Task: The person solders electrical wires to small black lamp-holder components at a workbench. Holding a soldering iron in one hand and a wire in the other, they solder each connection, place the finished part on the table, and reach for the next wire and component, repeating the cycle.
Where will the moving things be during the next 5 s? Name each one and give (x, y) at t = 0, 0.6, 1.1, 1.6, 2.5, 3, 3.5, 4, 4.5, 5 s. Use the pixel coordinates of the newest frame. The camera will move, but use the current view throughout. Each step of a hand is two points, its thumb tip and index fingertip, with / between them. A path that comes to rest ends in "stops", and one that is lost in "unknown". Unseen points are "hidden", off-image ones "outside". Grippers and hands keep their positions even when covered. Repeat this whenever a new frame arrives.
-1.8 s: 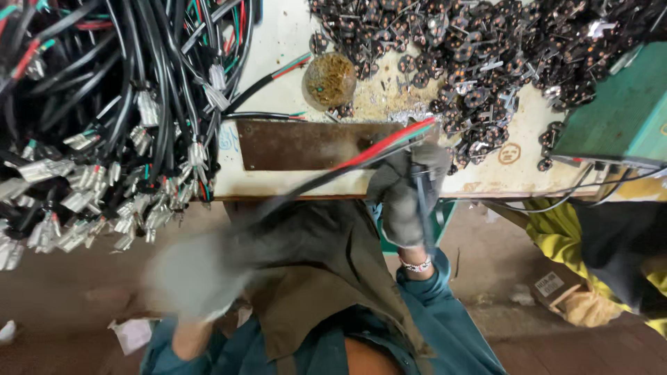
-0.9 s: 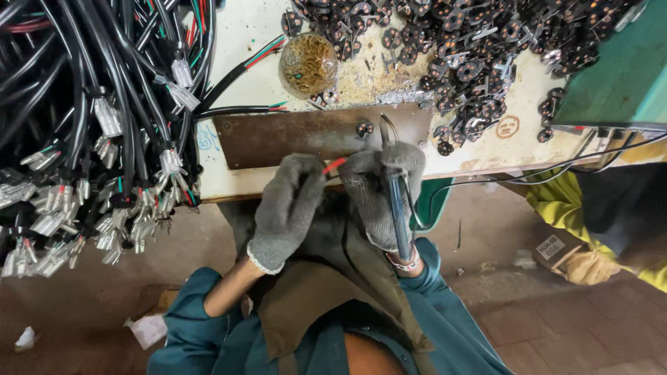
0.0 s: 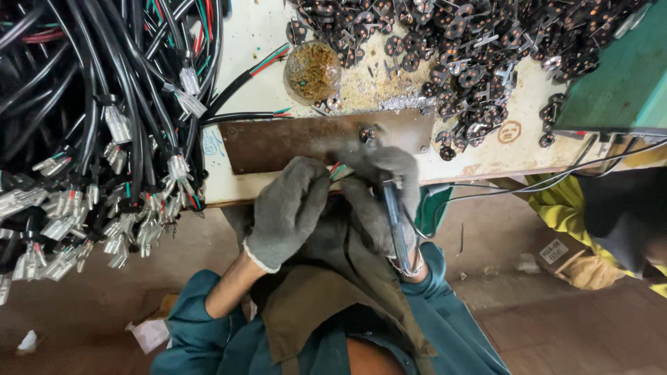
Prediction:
blue-handled soldering iron: (392, 206) (405, 200) (424, 196) (399, 181) (392, 205) (387, 202) (391, 201) (385, 209) (379, 205) (463, 217)
black cable with red and green wires: (335, 171) (317, 196) (313, 151) (314, 167) (248, 207) (251, 206) (253, 204) (253, 205) (251, 202) (241, 198)
small round black lamp-holder component: (368, 134) (368, 134) (368, 134) (368, 134) (343, 145) (341, 145) (342, 144) (341, 148) (341, 148) (337, 152)
left hand: (323, 183)/(323, 176) (335, 196)/(333, 191) (317, 153)/(309, 147) (311, 157)/(306, 154) (334, 164)/(328, 150) (340, 161)/(330, 156) (343, 165)/(336, 153) (344, 175)/(336, 154) (339, 168)/(335, 151) (333, 167)/(329, 156)
right hand: (344, 189)/(363, 165) (347, 195)/(361, 182) (382, 156)/(408, 156) (365, 153)/(381, 144) (371, 194)/(376, 181) (364, 185)/(366, 179) (369, 183)/(372, 182) (369, 189)/(372, 192) (361, 195)/(366, 183) (409, 183)/(423, 172)

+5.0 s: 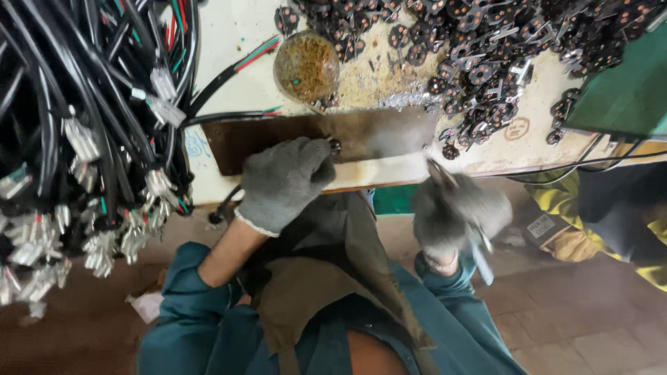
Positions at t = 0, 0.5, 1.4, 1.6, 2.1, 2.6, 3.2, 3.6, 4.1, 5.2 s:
blue-handled soldering iron: (464, 219) (415, 211) (390, 200) (369, 208) (399, 192) (392, 206) (399, 196) (376, 188) (386, 184) (404, 204)
black cable with red and green wires: (230, 196) (231, 196) (331, 138) (317, 143) (338, 172) (343, 163) (301, 155) (342, 172) (345, 149) (346, 145)
small round black lamp-holder component: (332, 146) (334, 146) (344, 131) (322, 128) (313, 136) (323, 137) (273, 118) (316, 131) (348, 141) (350, 141)
left hand: (328, 160)/(323, 149) (330, 160)/(324, 153) (336, 158)/(318, 150) (324, 176)/(327, 159) (332, 178)/(333, 174) (334, 172)/(333, 168) (307, 148)/(299, 145) (330, 174)/(334, 168) (339, 153)/(332, 144) (338, 149)/(333, 145)
right hand: (409, 180)/(424, 170) (386, 181)/(390, 178) (353, 179)/(355, 167) (351, 204)/(341, 176) (345, 180)/(363, 168) (351, 172)/(356, 171) (364, 156)/(371, 151) (351, 165)/(364, 153) (354, 167)/(377, 154) (373, 174)/(386, 160)

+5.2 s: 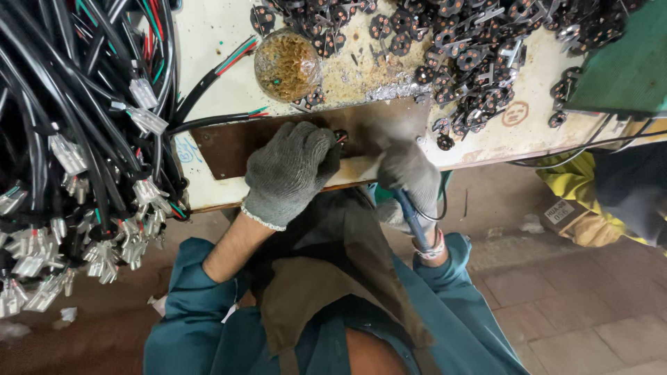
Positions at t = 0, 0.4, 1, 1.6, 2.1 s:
blue-handled soldering iron: (401, 198) (385, 199) (386, 197) (393, 198) (376, 202)
right hand: (369, 169)/(380, 154) (363, 186)/(364, 177) (363, 180)/(364, 172) (360, 188)/(367, 175) (353, 189)/(355, 175)

